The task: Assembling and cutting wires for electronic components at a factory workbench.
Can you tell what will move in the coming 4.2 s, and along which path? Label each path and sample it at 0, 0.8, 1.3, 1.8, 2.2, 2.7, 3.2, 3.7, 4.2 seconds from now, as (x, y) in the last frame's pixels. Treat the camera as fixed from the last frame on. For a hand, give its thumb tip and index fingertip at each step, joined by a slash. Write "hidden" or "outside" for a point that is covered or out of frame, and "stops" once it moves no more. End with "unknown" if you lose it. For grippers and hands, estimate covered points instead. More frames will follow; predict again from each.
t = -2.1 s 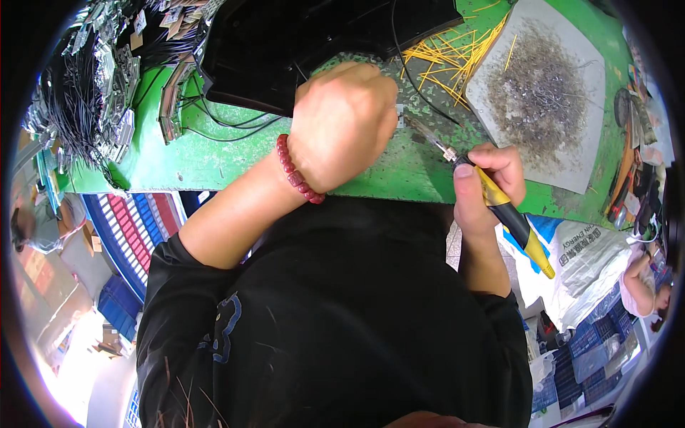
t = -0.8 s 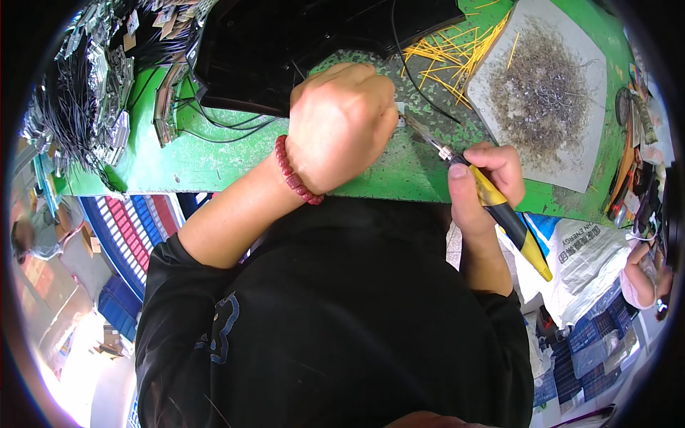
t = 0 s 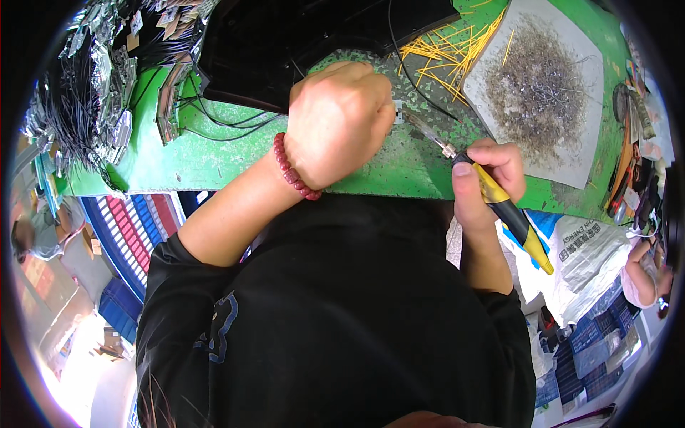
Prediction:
yellow and black soldering iron: (493, 192) (500, 194) (497, 194) (487, 188) (467, 155) (470, 150) (423, 149) (460, 168) (443, 168)
left hand: (382, 101)/(373, 107) (380, 101)/(369, 110) (380, 102)/(375, 107) (378, 104)/(381, 102) (382, 126)/(382, 112) (375, 119)/(379, 111) (377, 112)/(373, 112) (379, 108)/(373, 110) (379, 105)/(370, 106)
right hand: (452, 164)/(474, 155) (466, 166)/(483, 158) (463, 167)/(485, 156) (453, 153)/(467, 121) (423, 116)/(441, 97) (427, 109)/(436, 85) (395, 135)/(395, 102) (426, 134)/(436, 115) (408, 138)/(410, 127)

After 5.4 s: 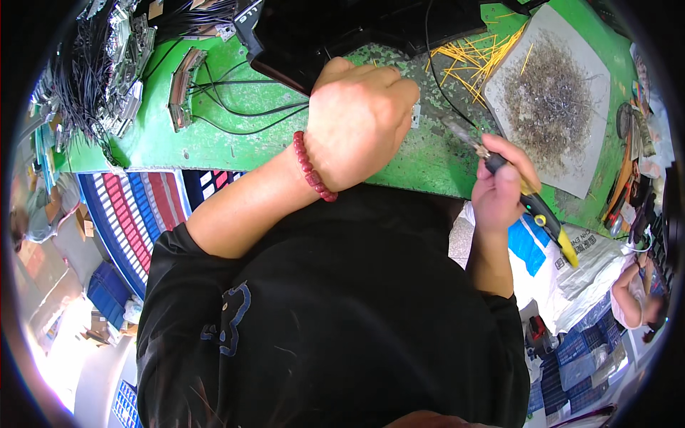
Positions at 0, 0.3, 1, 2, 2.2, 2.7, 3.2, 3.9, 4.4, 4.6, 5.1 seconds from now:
yellow and black soldering iron: (519, 187) (510, 184) (518, 185) (464, 151) (472, 139) (510, 178) (502, 178) (519, 175) (492, 172) (520, 182) (506, 201)
left hand: (405, 105)/(396, 111) (404, 105)/(395, 110) (404, 105)/(397, 110) (403, 100)/(400, 94) (398, 107)/(396, 98) (407, 104)/(402, 100) (427, 134)/(437, 124) (437, 138)/(433, 134) (424, 140)/(426, 132) (409, 117)/(411, 112) (404, 115)/(409, 110)
right hand: (509, 174)/(490, 131) (475, 162)/(488, 149) (496, 169)/(507, 157) (420, 121)/(441, 99) (433, 104)/(455, 82) (474, 132)/(503, 115) (445, 148)/(480, 116) (452, 158)/(512, 124) (445, 145)/(483, 120) (510, 167)/(502, 115) (482, 181)/(494, 169)

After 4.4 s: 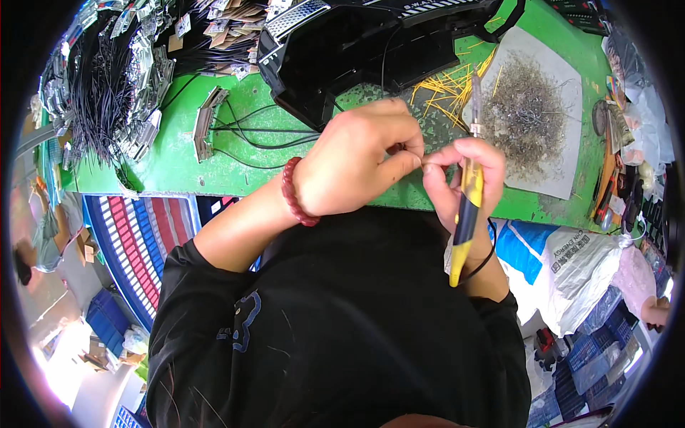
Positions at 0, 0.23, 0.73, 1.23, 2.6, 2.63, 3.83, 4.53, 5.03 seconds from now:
yellow and black soldering iron: (472, 184) (499, 190) (490, 209) (485, 209) (487, 215) (491, 217) (513, 173) (555, 183) (562, 233)
black plastic housing: (367, 50) (367, 50) (367, 50) (367, 50) (367, 50) (367, 50) (367, 50) (382, 53) (389, 48)
black wire harness with small circuit boards: (287, 143) (285, 143) (284, 144) (286, 144) (284, 145) (284, 145) (269, 138) (444, 51) (347, 94)
left hand: (412, 164)/(413, 156) (399, 145)/(401, 141) (395, 144)/(399, 139) stops
right hand: (431, 166)/(460, 141) (487, 178)/(479, 135) (466, 194)/(477, 183) (457, 193)/(469, 182) (458, 197)/(472, 185) (462, 199)/(476, 186) (458, 120)/(508, 100) (537, 129)/(572, 130) (550, 169)/(563, 123)

